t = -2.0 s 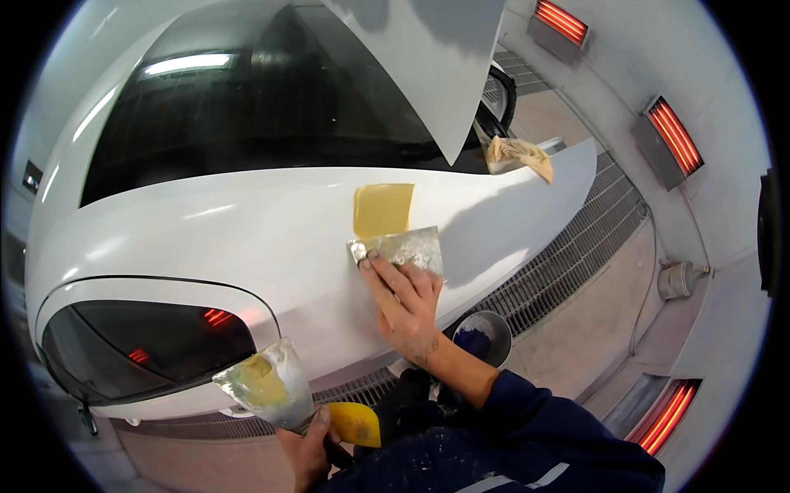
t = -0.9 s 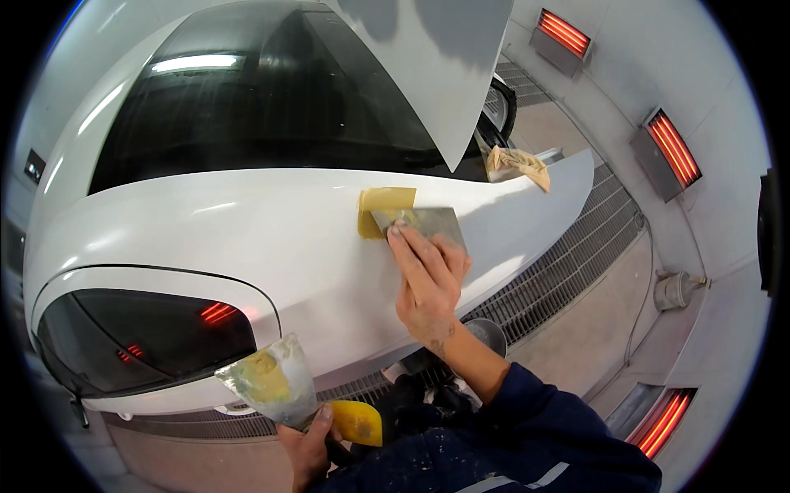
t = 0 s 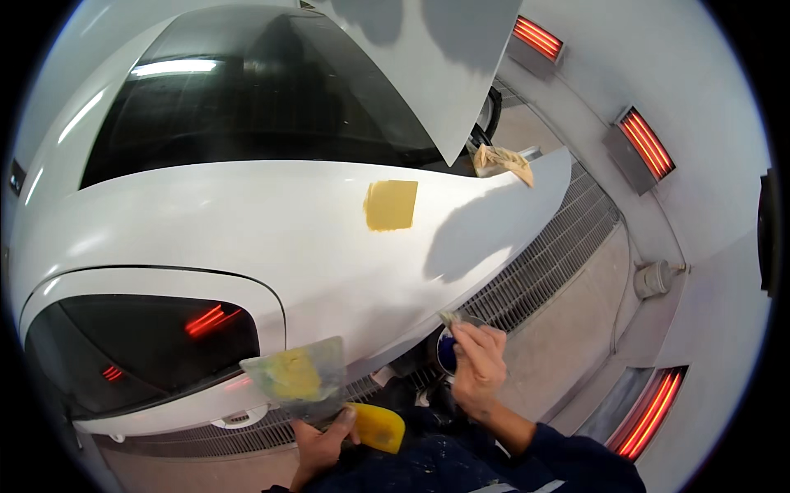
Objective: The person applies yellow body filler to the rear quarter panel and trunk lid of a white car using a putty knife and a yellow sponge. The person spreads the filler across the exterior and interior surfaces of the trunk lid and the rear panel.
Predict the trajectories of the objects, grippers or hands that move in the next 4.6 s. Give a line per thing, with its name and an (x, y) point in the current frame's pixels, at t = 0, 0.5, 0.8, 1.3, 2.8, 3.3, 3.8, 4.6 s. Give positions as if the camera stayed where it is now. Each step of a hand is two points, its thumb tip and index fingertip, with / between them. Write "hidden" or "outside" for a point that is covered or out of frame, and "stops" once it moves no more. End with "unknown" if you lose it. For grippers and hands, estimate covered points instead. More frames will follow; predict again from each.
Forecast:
wide putty knife with handle: (302, 382) (332, 432) (313, 469) (265, 476) (141, 439) (156, 420) (296, 419) (468, 354)
rectangular metal spreader blade: (459, 322) (432, 412) (421, 453) (394, 473) (194, 448) (217, 437) (355, 426) (553, 345)
yellow rounded spreader: (377, 428) (375, 480) outside outside (210, 483) (224, 474) (350, 465) (502, 393)
left hand: (349, 413)/(342, 403) (358, 466)/(358, 458) outside outside (174, 469)/(172, 466) (189, 458)/(187, 448) (330, 449)/(326, 444) (492, 380)/(489, 381)
right hand: (458, 346)/(456, 329) (442, 405)/(436, 399) (434, 447)/(429, 445) (404, 471)/(403, 465) (222, 322)/(243, 289) (300, 387)/(320, 374) (393, 458)/(383, 460) (564, 345)/(562, 342)

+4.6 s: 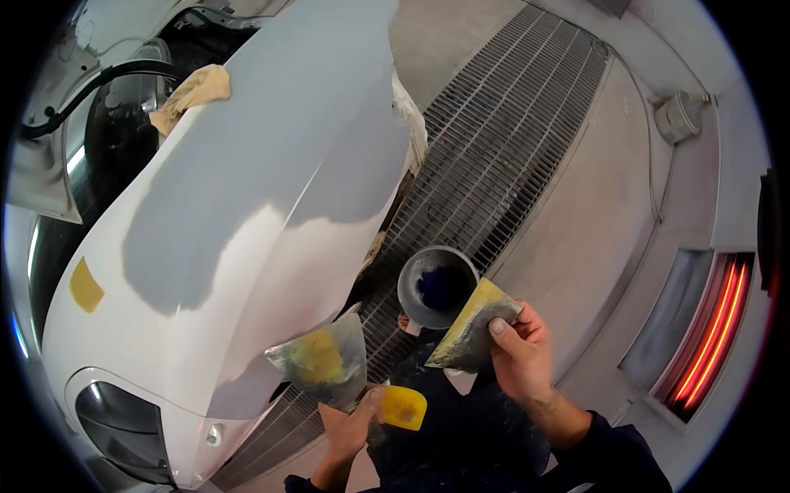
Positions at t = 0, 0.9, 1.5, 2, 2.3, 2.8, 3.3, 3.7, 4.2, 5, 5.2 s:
wide putty knife with handle: (325, 361) (538, 222) (341, 16) (247, 40) outside hidden hidden (56, 131) (99, 93) (86, 135) (90, 144)
rectangular metal spreader blade: (474, 328) (576, 101) outside (369, 1) outside outside hidden (167, 1) (165, 14) (168, 44) (169, 52)
yellow rounded spreader: (400, 407) (625, 254) outside outside outside hidden hidden hidden hidden hidden hidden
left hand: (377, 390)/(377, 390) (571, 234)/(586, 242) outside outside/(340, 10) outside outside outside (134, 22)/(117, 53) outside/(160, 32) (158, 24)/(148, 69) (162, 31)/(153, 78)
right hand: (499, 322)/(497, 315) (597, 91)/(577, 94) outside outside/(350, 17) outside unknown

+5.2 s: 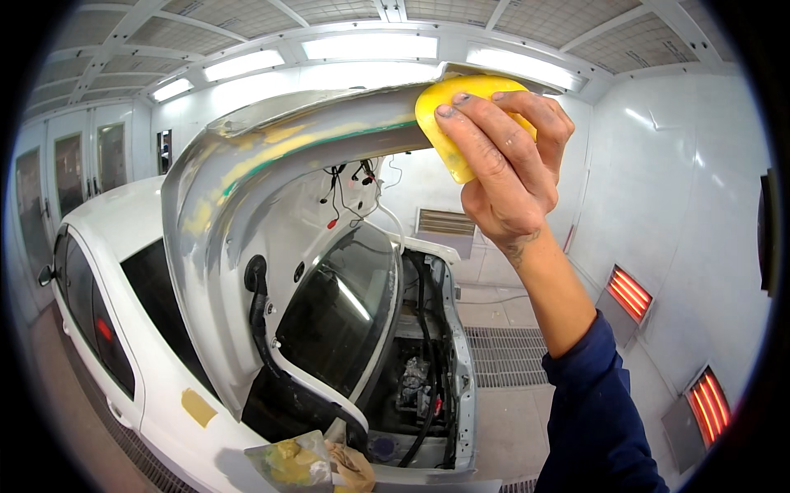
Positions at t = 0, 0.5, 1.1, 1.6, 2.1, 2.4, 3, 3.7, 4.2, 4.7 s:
wide putty knife with handle: (296, 463) (295, 467) (271, 488) (260, 486) (261, 483) (248, 485) outside outside outside outside
yellow rounded spreader: (470, 121) (457, 193) (309, 163) (332, 165) (426, 168) (350, 136) (346, 199) (282, 192) (262, 180) (247, 217)
left hand: outside/(348, 490) outside outside outside outside outside outside outside outside outside
right hand: (472, 149)/(450, 114) (468, 212)/(447, 177) (298, 194)/(286, 165) (325, 198)/(312, 167) (441, 184)/(429, 146) (378, 158)/(360, 115) (332, 207)/(331, 172) (295, 196)/(281, 166) (283, 194)/(255, 160) (264, 225)/(242, 195)

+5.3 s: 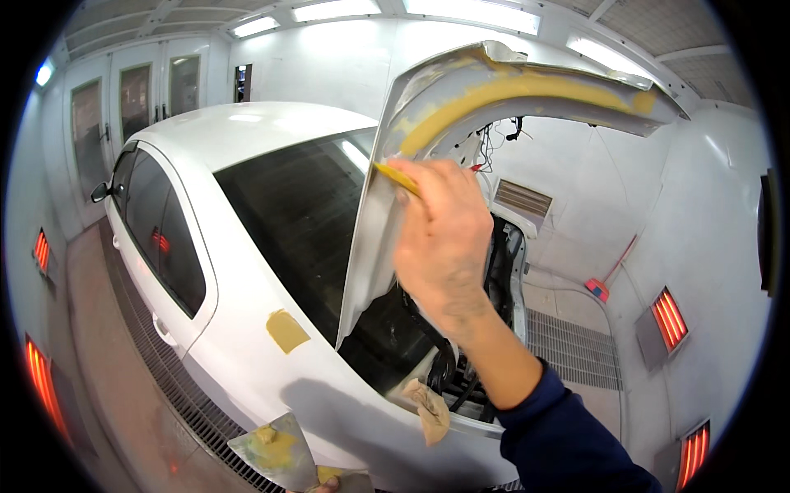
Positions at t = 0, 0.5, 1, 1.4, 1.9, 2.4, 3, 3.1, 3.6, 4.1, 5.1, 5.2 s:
yellow rounded spreader: (400, 180) (437, 153) (447, 144) (461, 154) (465, 129) (410, 191) (465, 164) (520, 128) (494, 192) (552, 187) (533, 185) (507, 182)
left hand: (338, 492)/(314, 473) outside/(311, 477) outside/(317, 477) (345, 492)/(321, 474) (342, 492)/(321, 474) outside/(313, 476) outside/(315, 480) outside/(315, 481) outside/(320, 480) outside/(333, 480) outside/(340, 481) outside/(340, 480)
right hand: (419, 198)/(408, 165) (437, 186)/(417, 171) (444, 173)/(434, 144) (453, 184)/(437, 152) (465, 153)/(463, 117) (427, 198)/(420, 169) (476, 180)/(472, 144) (519, 151)/(521, 110) (483, 198)/(486, 167) (543, 193)/(558, 167) (514, 192)/(525, 162) (518, 189)/(527, 157)

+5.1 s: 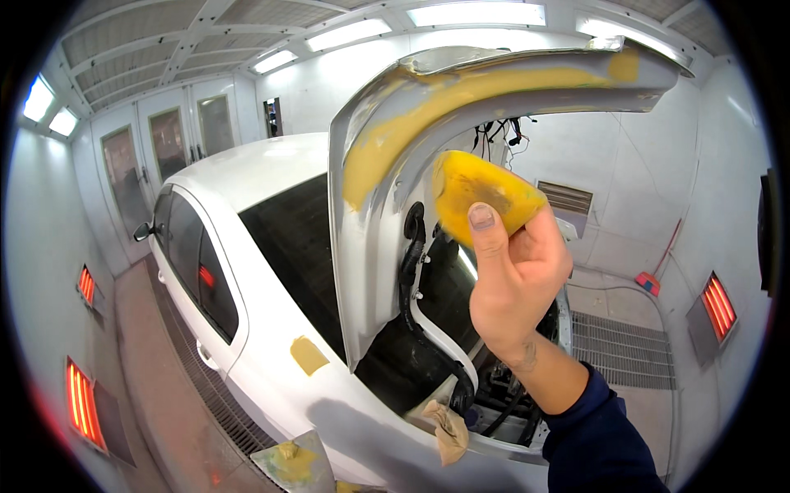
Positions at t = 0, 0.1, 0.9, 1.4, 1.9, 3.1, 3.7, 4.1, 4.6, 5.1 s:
wide putty knife with handle: (296, 463) (293, 465) (302, 478) (308, 486) outside outside (366, 432) (415, 440) (371, 465) outside
rectangular metal spreader blade: (359, 488) (356, 489) outside outside outside outside outside outside (446, 492) outside
yellow rounded spreader: (485, 200) (448, 203) (452, 289) (452, 340) (544, 152) (439, 224) (469, 414) (489, 418) (570, 295) (629, 150)
left hand: outside outside outside outside outside outside (427, 472)/(417, 452) (471, 480)/(465, 458) outside outside
right hand: (466, 211)/(469, 177) (467, 208)/(462, 173) outside (465, 345)/(449, 316) (530, 149)/(552, 117) (436, 237)/(438, 207) (467, 426)/(458, 425) (490, 437)/(478, 440) (563, 305)/(561, 284) (614, 162)/(628, 158)

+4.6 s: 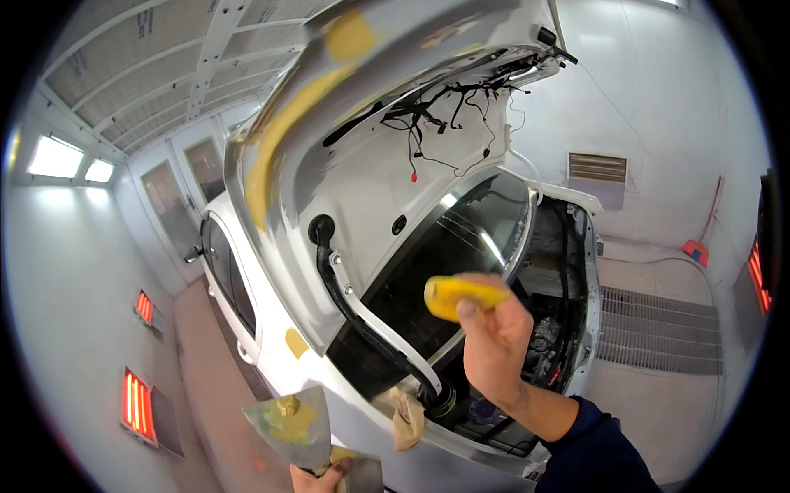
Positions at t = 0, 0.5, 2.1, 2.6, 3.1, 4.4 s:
wide putty knife with handle: (294, 428) (292, 467) (299, 447) (289, 440) (294, 432) (277, 433)
yellow rounded spreader: (465, 297) (474, 113) (515, 81) (461, 68) (493, 62) (317, 152)
left hand: (344, 477)/(335, 466) outside outside/(344, 482) (333, 490)/(324, 472) (332, 485)/(325, 467) (311, 482)/(307, 467)
right hand: (454, 308)/(450, 285) (453, 138)/(448, 130) (504, 96)/(501, 62) (456, 83)/(457, 38) (475, 81)/(488, 37) (338, 171)/(316, 134)

